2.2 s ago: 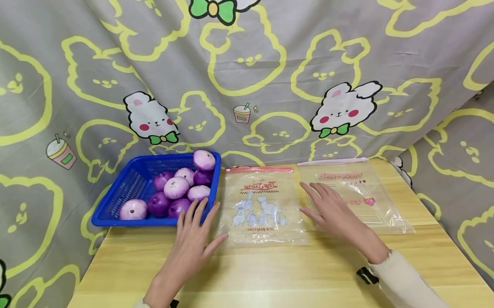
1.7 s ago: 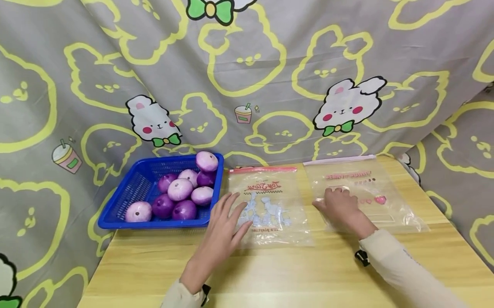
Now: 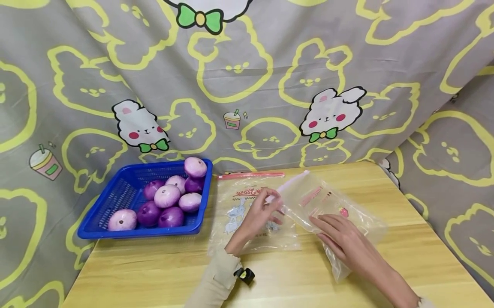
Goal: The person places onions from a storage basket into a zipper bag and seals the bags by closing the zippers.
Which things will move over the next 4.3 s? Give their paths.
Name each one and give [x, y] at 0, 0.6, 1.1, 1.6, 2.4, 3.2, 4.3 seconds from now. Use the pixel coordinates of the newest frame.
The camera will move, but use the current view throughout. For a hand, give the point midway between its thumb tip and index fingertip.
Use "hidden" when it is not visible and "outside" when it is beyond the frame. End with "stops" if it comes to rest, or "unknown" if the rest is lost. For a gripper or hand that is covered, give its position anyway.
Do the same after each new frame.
clear zipper bag with pale pink zipper: [327, 217] [324, 223] [322, 228] [314, 220] [302, 209] [291, 188] [298, 222]
left hand: [283, 199] [284, 197] [293, 210] [289, 214] [289, 208] [259, 198] [272, 221]
right hand: [316, 229] [304, 211] [285, 195] [287, 210] [318, 220] [326, 197] [298, 213]

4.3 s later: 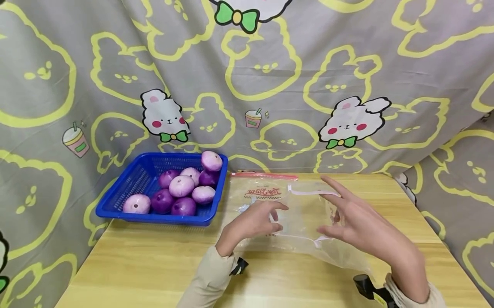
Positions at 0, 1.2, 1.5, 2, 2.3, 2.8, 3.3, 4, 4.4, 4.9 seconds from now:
clear zipper bag with pale pink zipper: [315, 224] [308, 216] [307, 214] [304, 213] [302, 216] [300, 221] [302, 220] [307, 219] stops
pale purple onion: [211, 161] [211, 161] [211, 161] [214, 162] [213, 161] [212, 161] [211, 161] [214, 163] [220, 170] [226, 173]
left hand: [287, 221] [264, 199] [243, 183] [217, 165] [211, 164] [211, 161] [212, 161] [215, 161] [221, 170] [227, 172]
right hand: [317, 215] [311, 200] [307, 198] [309, 199] [305, 202] [301, 207] [303, 206] [307, 203] stops

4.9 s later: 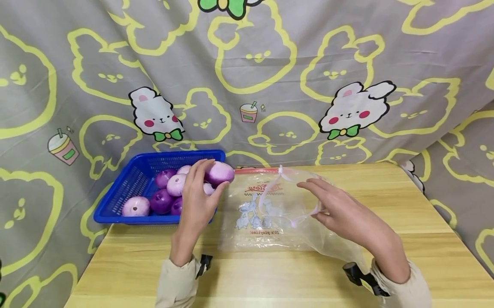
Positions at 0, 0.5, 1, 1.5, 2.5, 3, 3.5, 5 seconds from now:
pale purple onion: [220, 174] [234, 181] [249, 188] [264, 198] [263, 209] [270, 218] hidden hidden
left hand: [221, 172] [238, 180] [255, 188] [273, 200] [273, 203] [278, 212] [276, 208] [223, 180]
right hand: [307, 201] [308, 201] [304, 203] [304, 208] [302, 212] [305, 210] [306, 208] [313, 200]

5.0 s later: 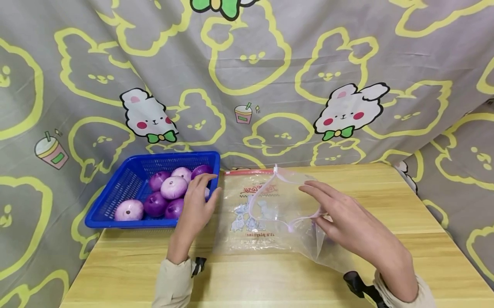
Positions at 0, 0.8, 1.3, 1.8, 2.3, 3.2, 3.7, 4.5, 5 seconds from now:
pale lilac onion: [204, 193] [199, 198] [196, 205] [195, 205] [194, 197] [194, 189] [199, 188] [221, 186] [231, 193]
left hand: [218, 183] [200, 199] [195, 208] [193, 210] [194, 197] [198, 189] [204, 188] [223, 189] [236, 191]

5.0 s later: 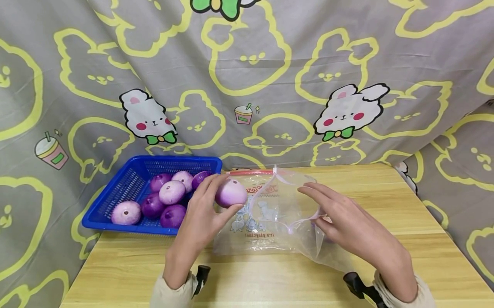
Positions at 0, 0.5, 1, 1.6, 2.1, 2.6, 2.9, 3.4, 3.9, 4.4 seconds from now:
clear zipper bag with pale pink zipper: [303, 221] [301, 223] [298, 226] [299, 227] [299, 227] [300, 224] [302, 223] [302, 221] [306, 218] [313, 213]
pale lilac onion: [232, 194] [245, 201] [253, 207] [257, 212] [307, 244] [307, 243] [309, 241] [310, 239] [314, 236] [321, 230]
left hand: [236, 192] [251, 201] [263, 204] [268, 209] [267, 208] [242, 194] [223, 187] [202, 187] [185, 200] [178, 213]
right hand: [308, 204] [305, 207] [302, 211] [303, 211] [303, 209] [307, 206] [309, 205] [310, 205] [314, 201] [321, 196]

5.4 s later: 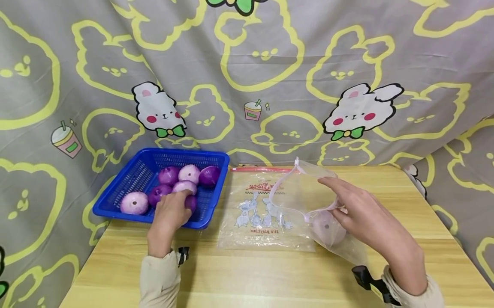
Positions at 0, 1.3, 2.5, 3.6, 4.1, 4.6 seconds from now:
clear zipper bag with pale pink zipper: [318, 211] [317, 214] [321, 220] [319, 218] [318, 220] [313, 222]
pale lilac onion: [328, 228] [328, 230] [329, 236] [330, 237] [329, 238] [327, 240]
dark purple onion: [186, 204] [234, 185] [288, 203] [316, 213] [315, 216] [308, 220]
left hand: [188, 203] [231, 187] [289, 198] [280, 197] [266, 195] [231, 197]
right hand: [328, 195] [322, 195] [328, 200] [327, 199] [326, 200] [320, 203]

